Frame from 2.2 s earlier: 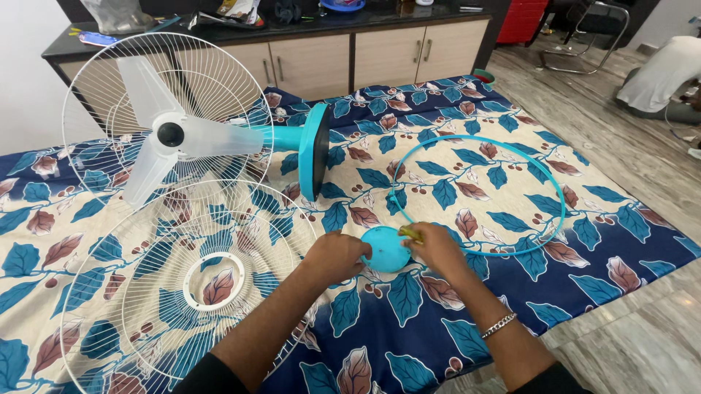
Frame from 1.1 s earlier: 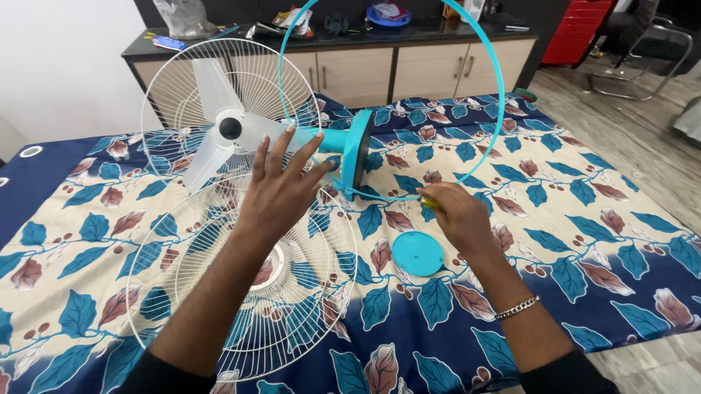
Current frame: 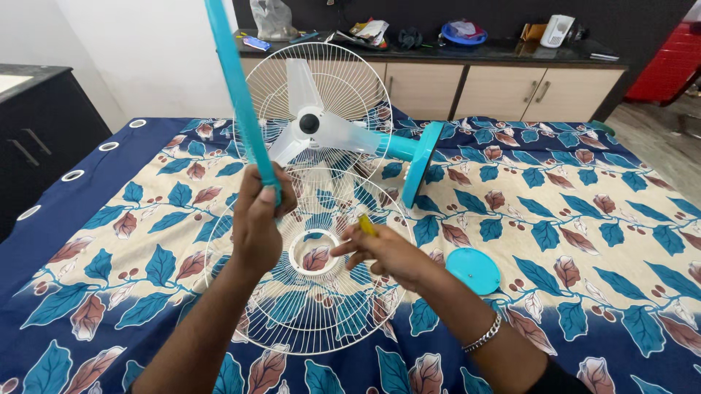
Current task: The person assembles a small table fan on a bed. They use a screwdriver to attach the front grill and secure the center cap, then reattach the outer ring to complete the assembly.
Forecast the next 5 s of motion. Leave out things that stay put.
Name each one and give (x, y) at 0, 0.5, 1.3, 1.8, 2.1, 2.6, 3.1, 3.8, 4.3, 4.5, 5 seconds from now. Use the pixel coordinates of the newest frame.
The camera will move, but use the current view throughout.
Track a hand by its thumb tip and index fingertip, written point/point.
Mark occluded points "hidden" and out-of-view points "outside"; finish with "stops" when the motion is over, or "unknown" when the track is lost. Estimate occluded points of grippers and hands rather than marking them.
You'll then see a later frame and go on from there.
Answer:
teal plastic fan ring: (241, 98) (282, 91) (376, 139) (357, 154) (350, 146) (335, 136) (320, 132) (334, 134) (347, 144) (355, 149) (359, 149)
yellow-handled screwdriver: (366, 224) (396, 187) (412, 202) (401, 216) (391, 227) (388, 241) (360, 272) (361, 265) (362, 264) (364, 257) (352, 253)
left hand: (270, 190)/(284, 181) (243, 204)/(271, 209) (313, 243)/(299, 218) (318, 264)/(322, 251) (324, 266)/(332, 252) (325, 261)/(331, 253) (326, 264)/(337, 252) (327, 262)/(344, 244) (327, 263)/(345, 244) (324, 263)/(343, 245) (322, 263)/(334, 247)
right hand: (353, 223)/(344, 235) (372, 187)/(372, 184) (389, 200)/(393, 200) (387, 214)/(381, 218) (374, 225)/(371, 224) (372, 232)/(372, 236) (343, 275)/(345, 269) (350, 270)/(357, 262) (350, 271)/(353, 262) (353, 266)/(350, 256) (362, 242)/(368, 265)

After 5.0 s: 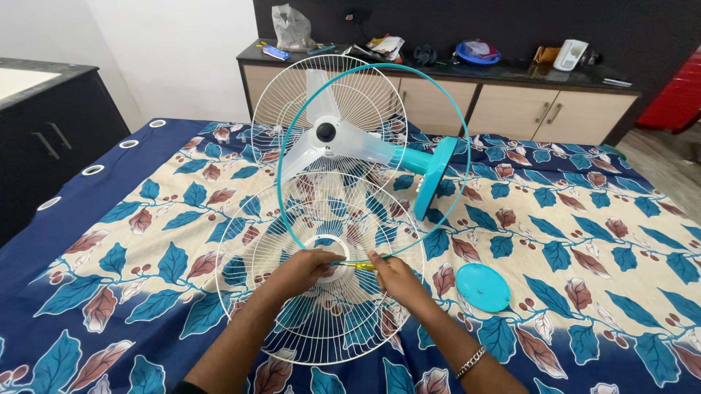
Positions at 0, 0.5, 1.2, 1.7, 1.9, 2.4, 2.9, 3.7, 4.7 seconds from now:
teal plastic fan ring: (373, 163) (366, 162) (365, 163) (362, 160) (362, 160) (365, 172) (354, 165) (349, 170) (343, 174)
left hand: (331, 272)/(343, 258) (326, 265)/(342, 255) (324, 266)/(341, 253) (326, 265)/(343, 252) (326, 265)/(341, 250) (332, 267)/(342, 251) (329, 262)/(340, 241) (334, 267)/(329, 259) (332, 265)/(326, 260)
right hand: (371, 254)/(376, 277) (366, 268)/(370, 263) (369, 265)/(370, 269) (371, 259)/(372, 261) (371, 260)/(369, 275) (369, 261)/(368, 279) (370, 261)/(367, 264) (371, 259)/(367, 266) (369, 266)/(371, 265)

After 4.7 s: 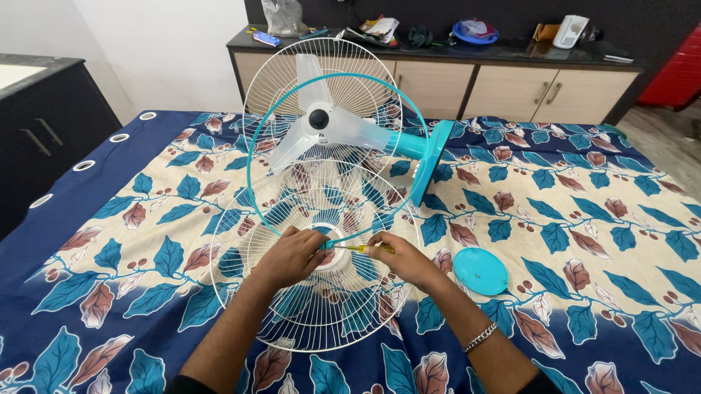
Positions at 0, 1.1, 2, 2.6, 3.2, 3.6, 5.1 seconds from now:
left hand: (329, 253)/(324, 248) (331, 260)/(330, 249) (332, 261)/(330, 251) (332, 260)/(330, 250) (332, 260)/(330, 250) (329, 258)/(329, 247) (323, 243)/(321, 233)
right hand: (367, 253)/(369, 252) (370, 245)/(372, 257) (370, 253)/(371, 256) (372, 254)/(373, 254) (370, 252)/(370, 254) (375, 240)/(374, 260) (368, 244)/(371, 239)

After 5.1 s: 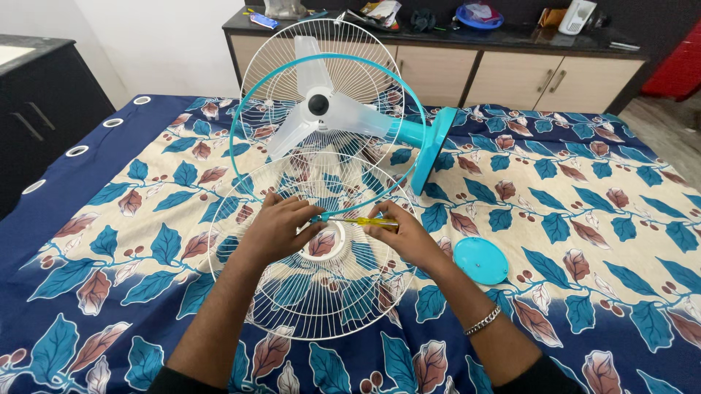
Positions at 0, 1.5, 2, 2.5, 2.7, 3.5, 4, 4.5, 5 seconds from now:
left hand: (322, 227)/(319, 216) (321, 224)/(319, 213) (322, 223)/(321, 213) (319, 222)/(319, 210) (316, 222)/(315, 211) (322, 230)/(320, 219) (321, 235)/(321, 223) stops
right hand: (367, 227)/(371, 222) (372, 221)/(367, 217) (371, 206)/(367, 212) (364, 206)/(371, 224) (359, 224)/(366, 218) (362, 231)/(365, 221) (359, 239)/(367, 234) (365, 231)/(363, 232) (361, 233)/(368, 231)

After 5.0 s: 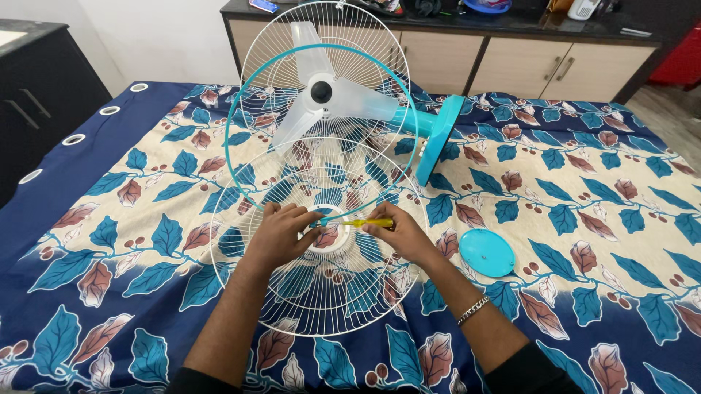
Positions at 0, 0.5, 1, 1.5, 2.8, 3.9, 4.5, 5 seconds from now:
teal plastic fan ring: (321, 132) (321, 125) (302, 119) (306, 120) (304, 121) (315, 122) (312, 125) (316, 128)
yellow-handled screwdriver: (364, 222) (354, 215) (350, 203) (353, 196) (359, 200) (373, 196) stops
left hand: (322, 232)/(321, 220) (318, 221)/(316, 209) (314, 214)/(311, 203) (317, 212)/(313, 202) (321, 214)/(318, 202) (330, 215)/(330, 206) (333, 219)/(335, 212) (335, 226)/(335, 209)
right hand: (365, 227)/(371, 224) (368, 216)/(369, 216) (365, 186)/(361, 195) (362, 194)/(357, 192) (372, 198)/(364, 191) (356, 203)/(357, 202) (352, 203)/(363, 201) (352, 205)/(348, 199)

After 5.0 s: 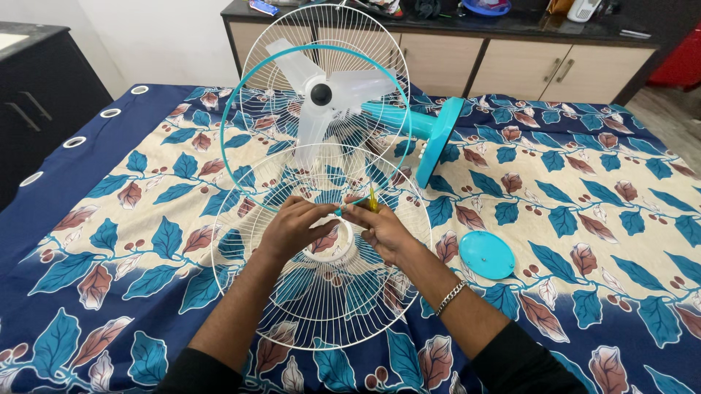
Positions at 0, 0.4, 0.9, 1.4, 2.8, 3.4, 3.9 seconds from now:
left hand: (335, 229)/(335, 211) (334, 227)/(334, 214) (333, 224)/(333, 213) (333, 227)/(334, 213) (333, 223)/(342, 209) (333, 220)/(336, 207) (337, 219)/(343, 190)

